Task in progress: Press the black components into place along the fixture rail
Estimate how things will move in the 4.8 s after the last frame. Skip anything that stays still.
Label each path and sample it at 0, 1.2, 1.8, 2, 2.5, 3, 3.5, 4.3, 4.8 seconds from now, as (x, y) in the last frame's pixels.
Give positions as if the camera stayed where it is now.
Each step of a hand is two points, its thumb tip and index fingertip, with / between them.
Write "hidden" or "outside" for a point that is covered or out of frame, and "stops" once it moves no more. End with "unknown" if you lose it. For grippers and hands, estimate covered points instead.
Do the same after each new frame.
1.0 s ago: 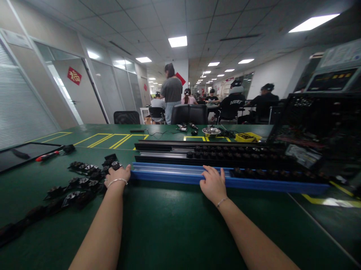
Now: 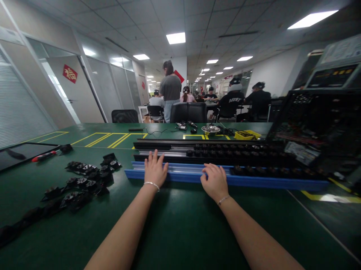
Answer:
small black component: (235, 170) hidden hidden hidden (220, 168) (217, 167) (214, 167) (208, 168) (204, 169)
left hand: (167, 164)/(163, 155) (175, 170)/(175, 163) stops
right hand: (205, 174)/(202, 172) (222, 170)/(220, 164) (218, 170)/(216, 163) (218, 170)/(218, 161) (217, 169)/(222, 161) (215, 169)/(218, 161) (212, 170)/(216, 163) (207, 172)/(209, 163) (206, 172)/(207, 167)

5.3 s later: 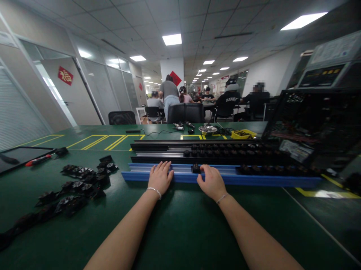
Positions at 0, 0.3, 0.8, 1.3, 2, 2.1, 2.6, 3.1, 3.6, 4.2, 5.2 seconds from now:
small black component: (196, 168) (194, 168) (190, 168) (187, 168) (179, 167) (180, 167) (177, 167) (171, 167) (168, 167) (164, 167) (155, 167)
left hand: (172, 171)/(171, 162) (172, 171)/(174, 163) (177, 177)/(180, 165) (181, 182)/(186, 168) (180, 184)/(186, 168) (180, 183)/(186, 168) (179, 181)/(184, 169) (175, 180)/(176, 169) (173, 181)/(173, 169) (169, 183)/(169, 169) (163, 180)/(160, 169)
right hand: (201, 175)/(200, 171) (200, 176)/(198, 171) (197, 178)/(194, 172) (195, 182)/(190, 174) (190, 189)/(182, 174) (191, 188)/(182, 174) (196, 174)/(195, 169) (196, 174)/(195, 171) (196, 174)/(195, 171) (196, 174)/(196, 172) (195, 178)/(197, 175)

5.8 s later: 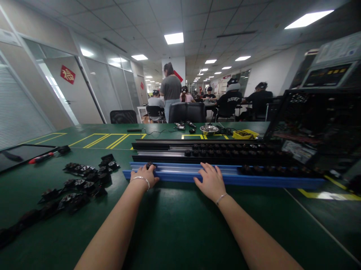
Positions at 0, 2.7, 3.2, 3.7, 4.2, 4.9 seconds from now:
right hand: (195, 177)/(198, 174) (196, 177)/(198, 175) (196, 177)/(198, 175) (221, 166)/(224, 159) (229, 169)/(236, 161) (230, 169)/(237, 160)

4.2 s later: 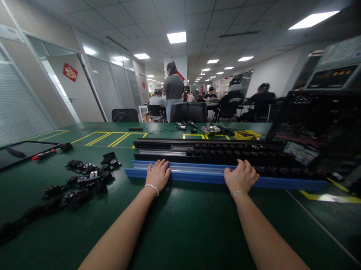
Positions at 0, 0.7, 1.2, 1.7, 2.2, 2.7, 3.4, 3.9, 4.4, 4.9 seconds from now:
small black component: hidden hidden (233, 168) (231, 168) (229, 168) (225, 168) (222, 167) (220, 167) (216, 167) (214, 167)
right hand: (231, 169)/(238, 161) (232, 169)/(239, 161) (229, 169)/(235, 160) (227, 169)/(231, 161) (226, 169)/(229, 164) (222, 169)/(224, 163) (219, 168)/(222, 163) (216, 167)/(219, 163) (212, 168)/(214, 164) (211, 169)/(212, 164)

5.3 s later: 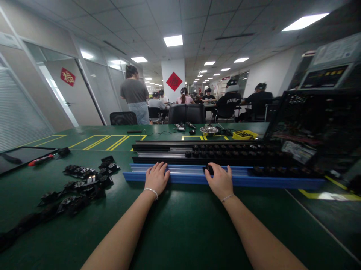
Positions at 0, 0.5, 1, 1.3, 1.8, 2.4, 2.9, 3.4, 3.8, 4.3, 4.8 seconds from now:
small black component: (209, 169) (205, 169) (202, 169) (199, 169) (196, 169) (193, 169) (193, 169) (193, 169) (191, 169) (190, 169) (188, 169)
right hand: (208, 170)/(208, 166) (204, 173)/(205, 165) (203, 174)/(202, 165) (202, 175)/(200, 166) (200, 176)/(197, 168) (198, 178)/(195, 169) (198, 178)/(195, 170) (198, 178)/(195, 170) (197, 179)/(194, 171) (196, 181)/(192, 172) (194, 185)/(190, 176)

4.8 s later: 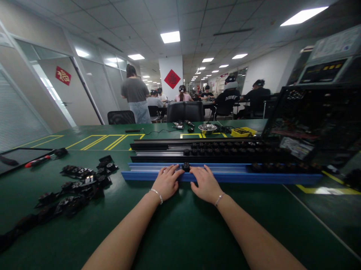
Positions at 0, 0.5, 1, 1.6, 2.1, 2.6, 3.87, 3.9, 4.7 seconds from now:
small black component: (186, 167) (182, 166) (179, 166) (176, 166) (175, 166) (173, 166) (160, 166) (160, 166) (154, 166)
left hand: (176, 182)/(184, 171) (178, 184)/(186, 169) (179, 182)/(185, 167) (176, 181)/(182, 168) (177, 180)/(181, 168) (180, 180)/(179, 167) (170, 178)/(165, 166) (170, 178)/(165, 166) (165, 177)/(158, 165)

